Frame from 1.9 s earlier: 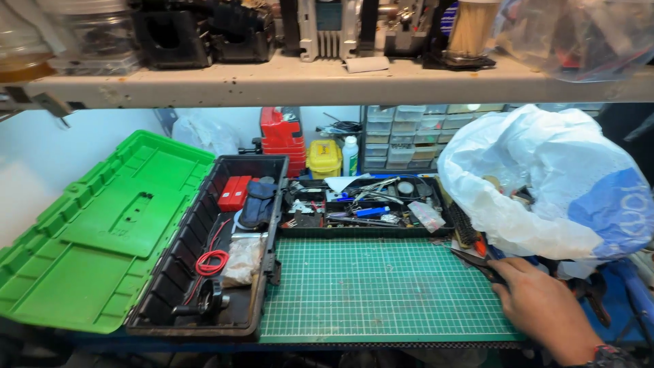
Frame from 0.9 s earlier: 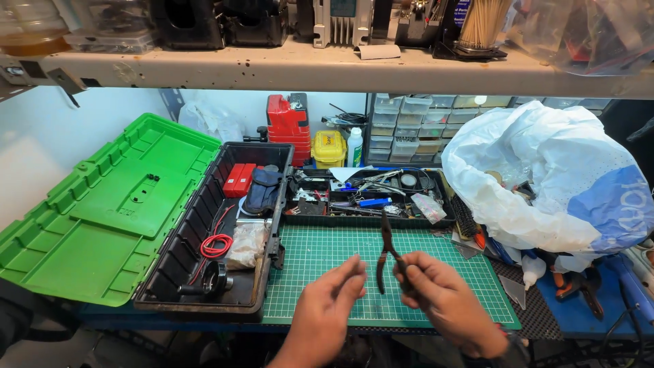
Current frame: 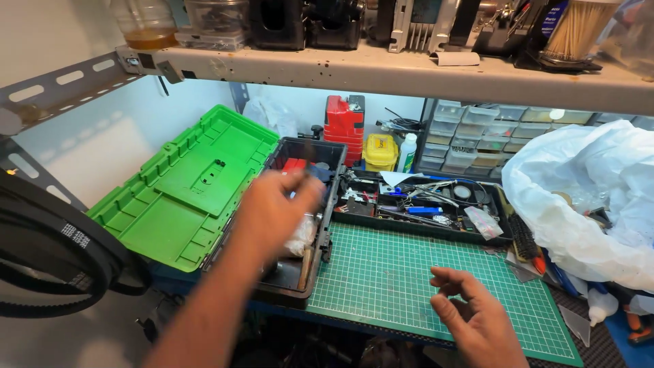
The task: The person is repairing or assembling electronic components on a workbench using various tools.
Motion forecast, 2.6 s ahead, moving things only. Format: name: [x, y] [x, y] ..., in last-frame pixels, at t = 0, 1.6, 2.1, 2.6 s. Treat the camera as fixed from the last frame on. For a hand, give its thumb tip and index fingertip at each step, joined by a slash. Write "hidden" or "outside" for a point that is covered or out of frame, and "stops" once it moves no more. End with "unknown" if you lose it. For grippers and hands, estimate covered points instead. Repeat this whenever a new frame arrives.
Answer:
dark needle-nose pliers: [305, 172] hidden [279, 207] [279, 207]
left hand: [322, 192]/[311, 197] [333, 202]/[323, 205] unknown
right hand: [431, 302]/[429, 273] [485, 312]/[487, 295] [549, 257]/[541, 244] outside

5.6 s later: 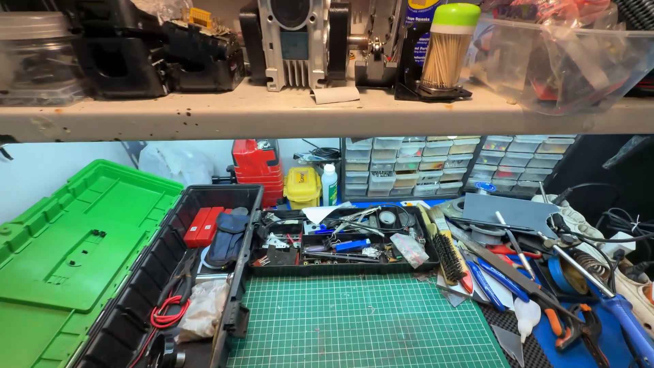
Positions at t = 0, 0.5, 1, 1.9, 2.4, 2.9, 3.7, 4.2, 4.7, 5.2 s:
wire brush with pale handle: [442, 245] [442, 245] [442, 245] [443, 228] [449, 244] [477, 244] [374, 348] [169, 272] [158, 278] [152, 281]
left hand: [300, 328]/[305, 325] [235, 218]/[247, 218] unknown

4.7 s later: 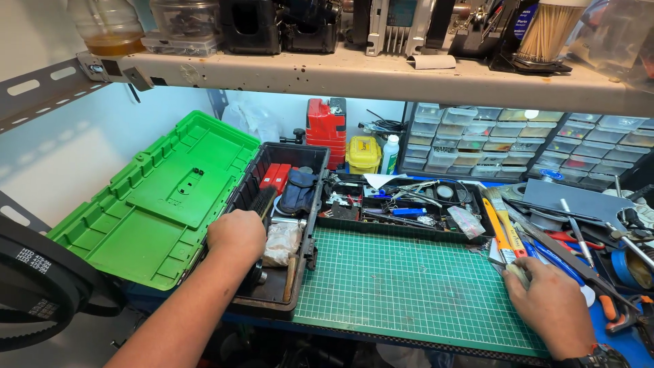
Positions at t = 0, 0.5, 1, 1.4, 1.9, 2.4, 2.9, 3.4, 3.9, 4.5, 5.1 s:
orange-handled paintbrush: [503, 242] [504, 239] [476, 222] [404, 240] [281, 192] [263, 218] [269, 223] [272, 233] stops
wooden paintbrush with red tip: [508, 224] [508, 224] [508, 224] [508, 224] [508, 224] [517, 230] [509, 220] [476, 213] [352, 248] [250, 204] [284, 212]
left hand: [250, 231]/[249, 233] [280, 226]/[252, 231] [399, 284]/[392, 263] [413, 271]/[406, 265] [279, 215]/[270, 209] [251, 248]/[241, 245] [259, 247]/[237, 253] [298, 223]/[291, 212] [345, 250]/[352, 254] [241, 218]/[238, 218] [280, 228]/[268, 217]
right hand: [504, 273]/[519, 265] [512, 270]/[521, 268] [486, 264]/[491, 254] [411, 293]/[422, 272] [466, 303]/[493, 271] [513, 260]/[531, 250] [510, 234]/[514, 229] [479, 225]/[480, 218] [362, 261]/[350, 253] [414, 293]/[420, 275] [468, 295]/[467, 285]

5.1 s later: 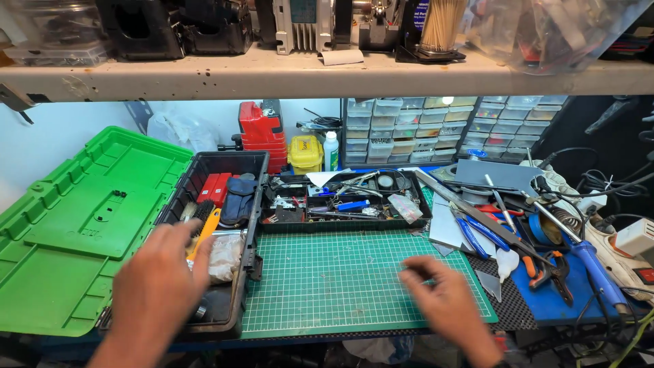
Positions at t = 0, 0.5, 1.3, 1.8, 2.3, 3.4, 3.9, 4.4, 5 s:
blue-handled flush cutters: [475, 233] [466, 224] [336, 281] [210, 227] hidden [203, 244] stops
long flat metal file: [475, 214] [475, 214] [475, 214] [475, 214] [475, 214] [471, 198] [461, 202] [379, 239] [260, 230]
right hand: [406, 274]/[406, 265] [468, 241]/[481, 242] [361, 324]/[352, 317] [366, 306]/[359, 284] [384, 277]/[382, 271] [482, 222]/[490, 211] [487, 227]/[484, 225] [415, 279]/[405, 277] [341, 323]/[324, 296]

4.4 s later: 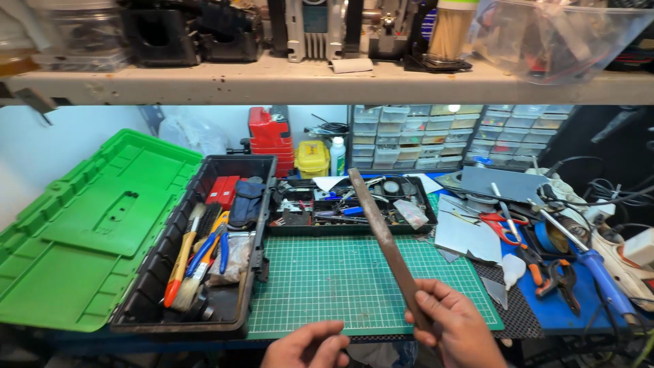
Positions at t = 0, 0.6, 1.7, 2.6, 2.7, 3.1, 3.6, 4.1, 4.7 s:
long flat metal file: [388, 248] [277, 235] [220, 229] stops
red-handled scissors: [490, 220] [490, 220] [490, 220] [485, 218] [484, 216] [496, 193] [443, 229] [415, 255] [427, 241]
small black and beige tape scrap: [465, 217] [465, 217] [465, 217] [465, 217] [468, 221] [511, 173] [402, 213] [370, 256] [356, 270]
left hand: [334, 335]/[335, 324] [274, 253]/[280, 259] [242, 221]/[227, 213] [326, 339]/[327, 326] [325, 339]/[327, 325] [325, 337]/[326, 318] [369, 298]/[351, 265] [369, 248]/[371, 248] [349, 269]/[359, 247]
right hand: [423, 289]/[412, 287] [348, 331]/[332, 303] [456, 277]/[459, 270] [493, 224]/[486, 214] [491, 224]/[493, 217] [498, 192]/[491, 184] [446, 241]/[446, 224] [417, 267]/[415, 248] [435, 244]/[426, 229]

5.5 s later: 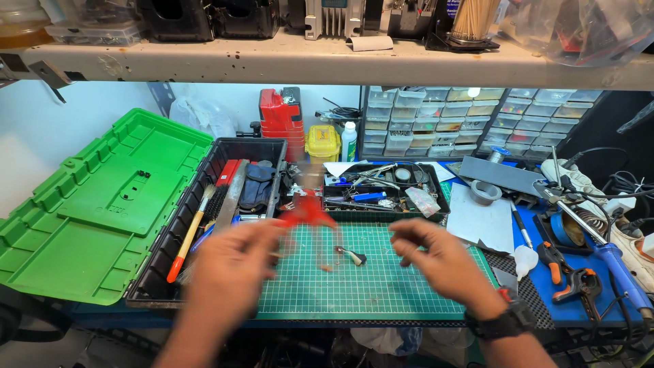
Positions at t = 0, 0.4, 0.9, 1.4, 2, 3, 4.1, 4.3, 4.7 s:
red-handled scissors: [307, 213] [216, 228] [222, 238] stops
small black and beige tape scrap: [353, 256] [344, 252] hidden hidden [448, 232] [465, 268] [468, 276] [468, 276] hidden
gray tape roll: [485, 192] [485, 192] [485, 192] [485, 192] [485, 192] [485, 192] [480, 195] [476, 197] [437, 224]
left hand: [276, 231]/[285, 227] [187, 234]/[186, 232] [195, 245]/[190, 248] [318, 303]/[321, 287] [344, 270]/[338, 255] [344, 270]/[337, 255] [342, 267]/[335, 252] [342, 268]/[334, 252] [344, 268]/[335, 244]
right hand: [401, 241]/[392, 225] [350, 270]/[344, 233] [363, 271]/[344, 257] [368, 260]/[368, 249] [442, 241]/[448, 227] [480, 294]/[463, 275] [473, 209]/[487, 203] [478, 208]/[483, 212] [460, 225]/[433, 219]

